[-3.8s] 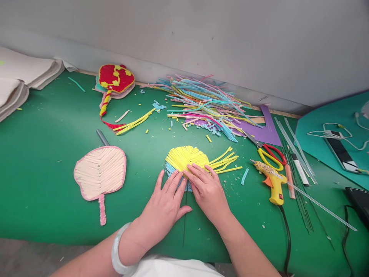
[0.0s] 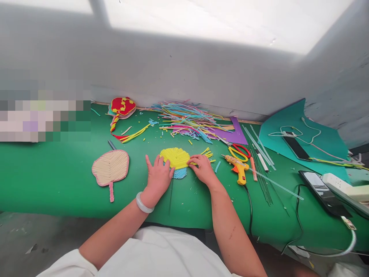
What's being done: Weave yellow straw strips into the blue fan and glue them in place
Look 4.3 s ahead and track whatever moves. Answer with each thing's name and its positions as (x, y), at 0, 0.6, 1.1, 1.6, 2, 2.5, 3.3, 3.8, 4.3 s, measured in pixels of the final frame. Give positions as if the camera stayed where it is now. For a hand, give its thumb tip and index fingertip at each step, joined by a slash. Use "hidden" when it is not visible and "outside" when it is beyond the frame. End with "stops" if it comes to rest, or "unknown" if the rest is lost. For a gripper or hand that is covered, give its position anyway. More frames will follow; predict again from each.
right hand: (189, 164)/(187, 164) (189, 164)/(187, 164) (190, 162)/(188, 160) (183, 165)/(179, 163) (184, 163)/(180, 162) (171, 173)/(172, 158) (173, 172)/(177, 158) (170, 172)/(174, 158) (172, 167)/(174, 154)

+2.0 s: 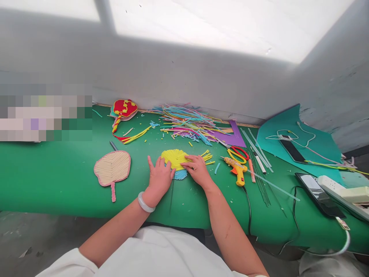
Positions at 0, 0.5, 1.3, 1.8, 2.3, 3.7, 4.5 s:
left hand: (174, 168)/(170, 165) (172, 168)/(170, 166) (173, 168)/(169, 166) (173, 168)/(169, 166) (171, 168)/(169, 162) (184, 161)/(183, 151) (189, 162)/(188, 153)
right hand: (185, 164)/(180, 163) (172, 174)/(173, 159) (174, 173)/(177, 159) (171, 173)/(174, 159) (173, 168)/(174, 156) (210, 153)/(210, 143) (212, 153)/(212, 144)

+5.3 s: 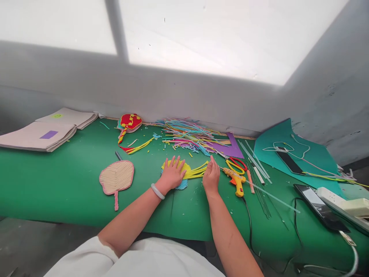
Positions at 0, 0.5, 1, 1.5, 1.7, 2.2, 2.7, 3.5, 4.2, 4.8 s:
long yellow strip: hidden hidden hidden (201, 130) (198, 138) (167, 174) (162, 179) (175, 185) (166, 183) (158, 182)
left hand: (186, 171)/(185, 162) (178, 164)/(175, 149) (167, 166)/(166, 155) (166, 164)/(167, 157) (167, 161)/(171, 160) (170, 166)/(175, 166) (162, 170)/(169, 174) (179, 192)/(186, 186) (171, 181)/(176, 181) (146, 163)/(153, 160)
right hand: (211, 163)/(210, 156) (208, 160)/(206, 160) (198, 138)/(200, 135) (202, 130)/(204, 130) (195, 138)/(196, 141) (174, 186)/(174, 192) (177, 202)/(175, 210) (180, 201)/(176, 210) (179, 209)/(178, 222) (184, 214)/(182, 225)

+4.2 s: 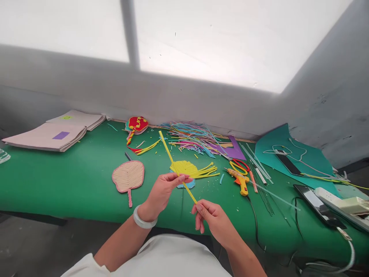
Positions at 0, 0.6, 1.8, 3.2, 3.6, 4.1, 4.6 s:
long yellow strip: (181, 179) (174, 179) (170, 174) (236, 154) (230, 170) (218, 191) (198, 179)
left hand: (188, 177)/(190, 178) (165, 160)/(168, 159) (173, 165)/(179, 175) (203, 186)/(203, 195) (199, 190)/(192, 200) (184, 200)/(173, 211) (170, 190)/(162, 201)
right hand: (195, 202)/(193, 216) (199, 207)/(196, 219) (199, 204)/(193, 201) (208, 177)/(198, 177) (206, 180)/(200, 184) (248, 178)/(242, 180) (265, 171)/(256, 178)

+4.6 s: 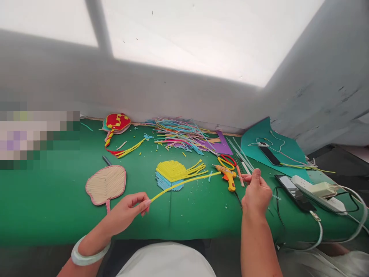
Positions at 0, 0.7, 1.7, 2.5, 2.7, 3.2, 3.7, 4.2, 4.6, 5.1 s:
long yellow strip: (184, 182) (171, 187) (178, 183) (179, 184) (180, 183) (180, 182) (180, 180) stops
left hand: (153, 200)/(146, 213) (157, 182)/(155, 188) (162, 185)/(167, 175) (163, 187)/(167, 180) stops
right hand: (252, 169)/(243, 176) (179, 188)/(177, 191) (172, 181)/(170, 181) (177, 181)/(174, 183) (176, 180)/(174, 182) (176, 180)/(173, 182) (176, 178)/(174, 182) (176, 179)/(173, 182) (177, 175)/(174, 181) (190, 175)/(189, 176)

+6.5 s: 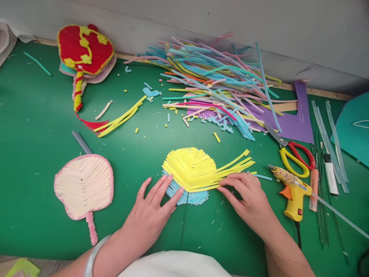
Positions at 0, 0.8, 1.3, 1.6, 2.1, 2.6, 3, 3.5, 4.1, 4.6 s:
long yellow strip: (201, 189) (204, 191) (202, 198) (202, 198) (202, 198) (202, 198) (202, 198) (202, 198) (202, 198) hidden
left hand: (171, 203)/(183, 191) (169, 200)/(179, 189) (165, 210)/(172, 206) (205, 252)/(204, 243) (183, 218)/(177, 229) (190, 212)/(188, 210) (188, 212)/(178, 227) (187, 210)/(188, 210) (191, 217)/(187, 219) (195, 233)/(197, 227)
right hand: (221, 188)/(220, 185) (240, 185)/(232, 189) (250, 199)/(241, 216) (223, 225)/(213, 241) (226, 224)/(204, 215) (214, 211)/(197, 201) (217, 205)/(203, 197) (201, 216)/(199, 204) (198, 213)/(199, 210) (224, 221)/(215, 230)

